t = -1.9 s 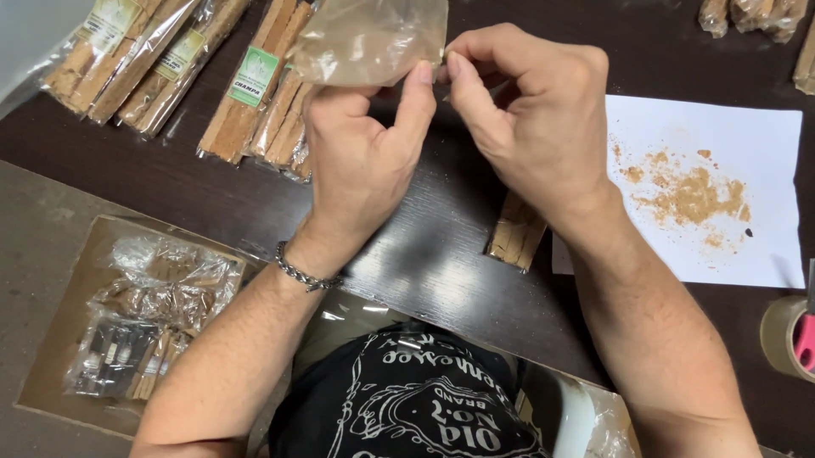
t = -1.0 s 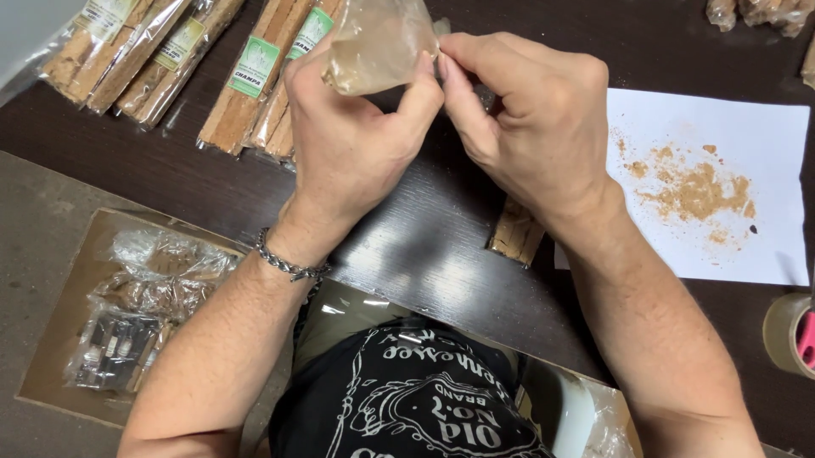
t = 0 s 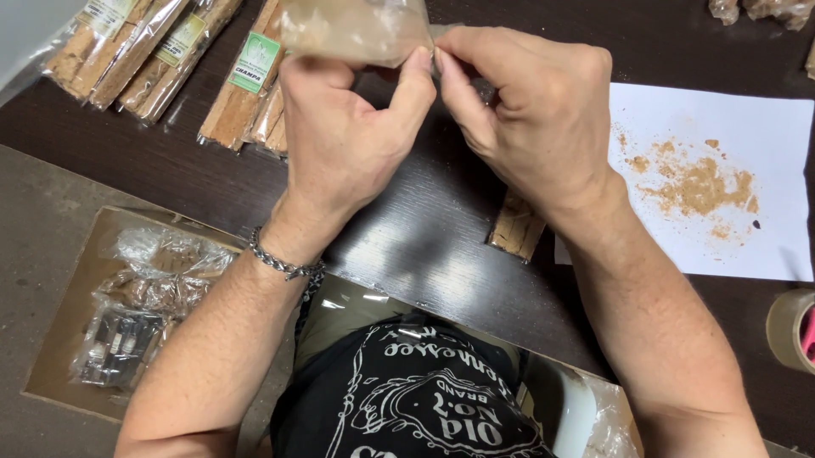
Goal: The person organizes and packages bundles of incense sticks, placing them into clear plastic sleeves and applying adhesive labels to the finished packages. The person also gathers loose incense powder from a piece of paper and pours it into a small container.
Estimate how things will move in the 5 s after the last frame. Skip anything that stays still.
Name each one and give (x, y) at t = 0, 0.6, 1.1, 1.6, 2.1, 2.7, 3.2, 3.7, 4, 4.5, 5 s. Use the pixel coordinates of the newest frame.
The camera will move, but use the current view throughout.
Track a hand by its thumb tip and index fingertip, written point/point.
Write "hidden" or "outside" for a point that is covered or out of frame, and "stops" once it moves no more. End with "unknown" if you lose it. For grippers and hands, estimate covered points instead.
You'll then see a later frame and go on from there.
empty clear plastic sleeve: (359, 28) (366, 39) (353, 38) (364, 54) (354, 46) (350, 44) (347, 41) (345, 37) (356, 45) (373, 43) (385, 56)
left hand: (422, 50)/(422, 56) (430, 57)/(427, 40) (422, 51)/(425, 44) (428, 59)/(417, 75) (422, 62)/(404, 74) (418, 62)/(407, 76) (419, 59)/(423, 66) (418, 56)/(431, 48) (432, 54)/(435, 41) (421, 29)/(429, 25) (403, 43)/(399, 73)
right hand: (439, 45)/(437, 51) (454, 35)/(448, 58) (444, 49)/(437, 48) (440, 52)/(437, 61) (451, 44)/(448, 61) (456, 40)/(451, 67) (458, 35)/(456, 52) (452, 47)/(457, 39) (442, 31)/(446, 25) (448, 22)/(450, 24) (451, 16)/(452, 27)

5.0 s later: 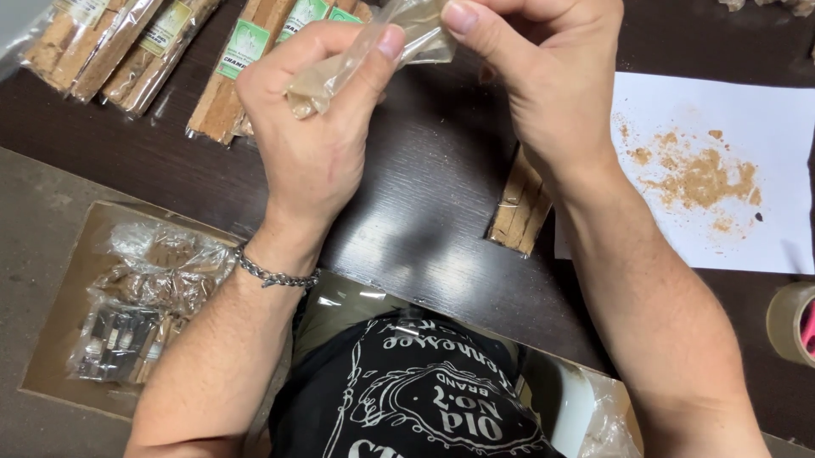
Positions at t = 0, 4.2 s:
empty clear plastic sleeve: (376, 45) (360, 25)
left hand: (395, 31)/(391, 63) (339, 2)/(345, 33)
right hand: (446, 2)/(447, 13) outside/(560, 1)

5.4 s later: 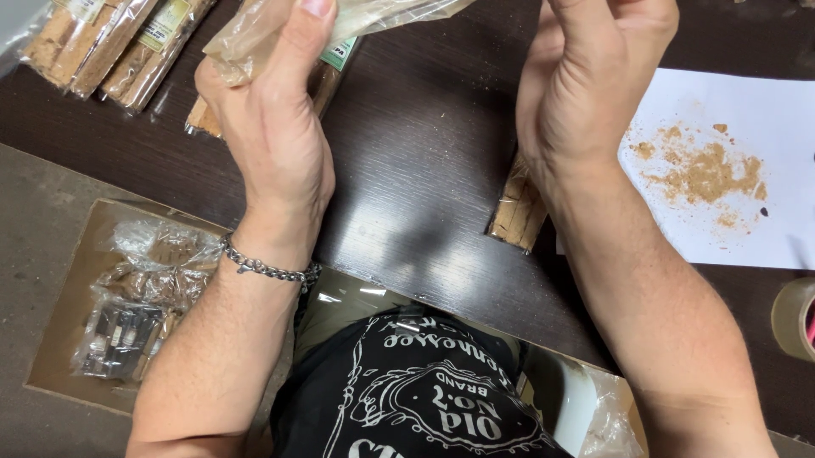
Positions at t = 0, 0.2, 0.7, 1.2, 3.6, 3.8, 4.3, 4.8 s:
yellow adhesive label: hidden hidden hidden hidden outside (500, 27) (426, 35) (527, 171)
left hand: outside/(330, 31) outside/(327, 25) outside/(318, 40) outside/(314, 29) (332, 42)/outside (372, 83)/(395, 122) (391, 39)/(396, 70) (517, 150)/(507, 171)
right hand: outside outside/(603, 17) outside/(613, 16) outside/(605, 11) (643, 21)/outside (560, 72)/(601, 32) (475, 99)/(519, 40) outside

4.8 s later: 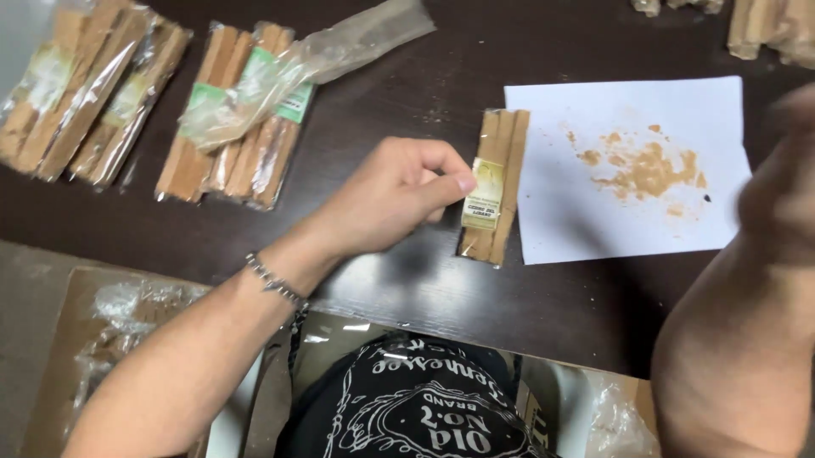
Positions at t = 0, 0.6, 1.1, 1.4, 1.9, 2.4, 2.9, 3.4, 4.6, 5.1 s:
yellow adhesive label: (484, 195) (500, 187) (496, 189) (496, 189) (498, 188) (496, 190) (500, 192) (499, 193) (504, 193) (473, 208)
left hand: (472, 177)/(466, 197) (495, 169)/(489, 189) (488, 171)/(483, 194) (494, 173)/(469, 181) (489, 225)/(500, 222) (486, 228)/(494, 213) (476, 241)/(492, 220) (484, 220)/(524, 193) (504, 175)/(470, 131) (517, 191)/(494, 170)
right hand: (763, 131)/(737, 125) (522, 313)/(529, 199) (507, 314)/(500, 200) (509, 303)/(496, 202) (505, 289)/(496, 219) (510, 283)/(488, 216) (509, 279)/(485, 223) (510, 280)/(484, 227) (565, 289)/(566, 206) (588, 369)/(585, 314)

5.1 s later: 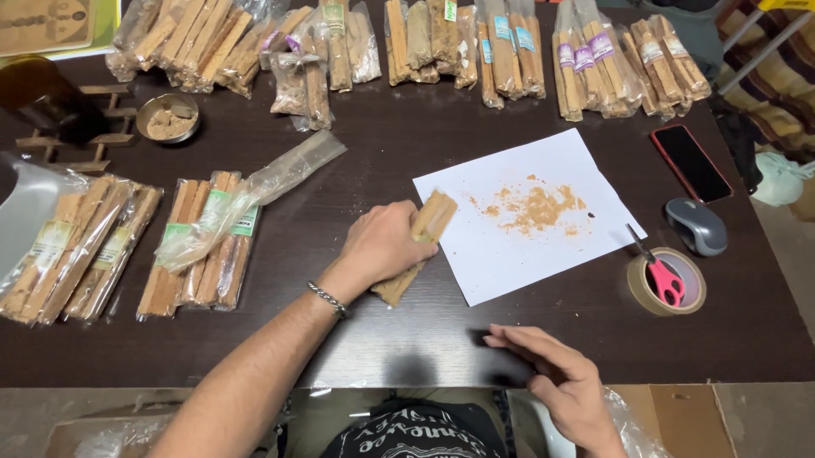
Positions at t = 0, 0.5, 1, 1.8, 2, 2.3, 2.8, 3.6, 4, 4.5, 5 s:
empty clear plastic sleeve: (251, 196) (251, 196) (251, 196) (251, 196) (251, 196) (240, 178) (9, 176) outside outside hidden hidden
yellow adhesive label: (387, 265) (347, 284) (11, 298) (63, 232) stops
wrapped pack of tan incense sticks: (415, 248) (347, 266) outside (60, 237) stops
green-labelled incense pack: (237, 244) (237, 244) (237, 244) (237, 244) (237, 244) (237, 244) (237, 244) (237, 244) (237, 229) (233, 222) (233, 222)
left hand: (432, 248)/(411, 236) (361, 279)/(357, 262) (21, 278)/outside (51, 219)/(39, 208) (101, 196)/(73, 181) (225, 193)/(208, 203) outside (164, 249)/(99, 235) (245, 243)/(205, 204) (330, 251)/(297, 192) (356, 278)/(353, 241)
right hand: (527, 383)/(504, 333) (496, 364)/(478, 322) (502, 322)/(494, 287) (504, 323)/(495, 287) (503, 324)/(493, 288) (507, 324)/(497, 289) (509, 328)/(501, 291) (508, 320)/(501, 287) (504, 323)/(495, 292) (498, 332)/(497, 297) (500, 337)/(497, 303)

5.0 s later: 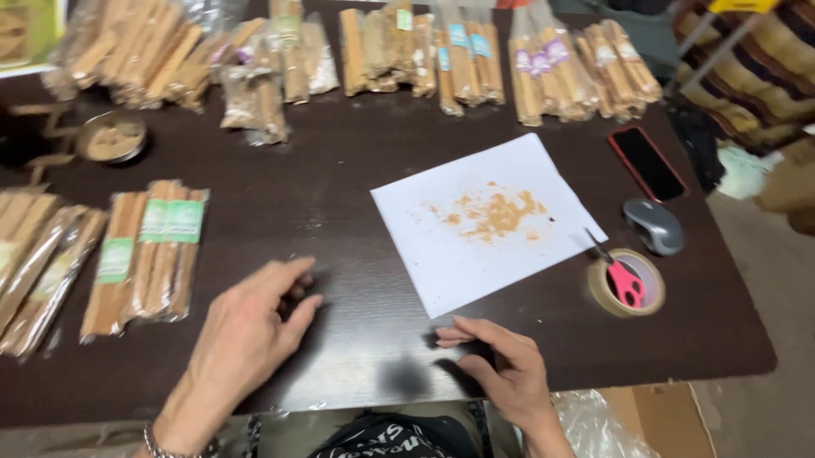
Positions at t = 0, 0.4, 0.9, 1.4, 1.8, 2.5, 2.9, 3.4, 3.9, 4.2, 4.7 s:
white paper sheet: (486, 220) (486, 220) (486, 220) (486, 220) (489, 218) (483, 225) (480, 247) (448, 240) (295, 118) (286, 118) (292, 108)
small round metal tin: (113, 137) (114, 138) (171, 143) (322, 221) (312, 221) stops
left hand: (310, 300)/(307, 262) (150, 157)/(79, 114) (202, 162)/(138, 99) (355, 249)/(325, 159) (437, 179)/(418, 162) (418, 186)/(418, 200) (412, 251)/(415, 248) (398, 254)/(408, 231) (235, 156)/(263, 133) (246, 171)/(249, 140) (248, 189)/(248, 180)
right hand: (460, 354)/(455, 318) (462, 349)/(455, 315) (464, 342)/(455, 311) (509, 342)/(506, 307) (522, 337)/(524, 287) (516, 311)/(531, 271) (537, 278)/(528, 245) (501, 253)/(476, 249) (374, 128)/(373, 159) (358, 145)/(353, 174) (371, 160)/(358, 183)

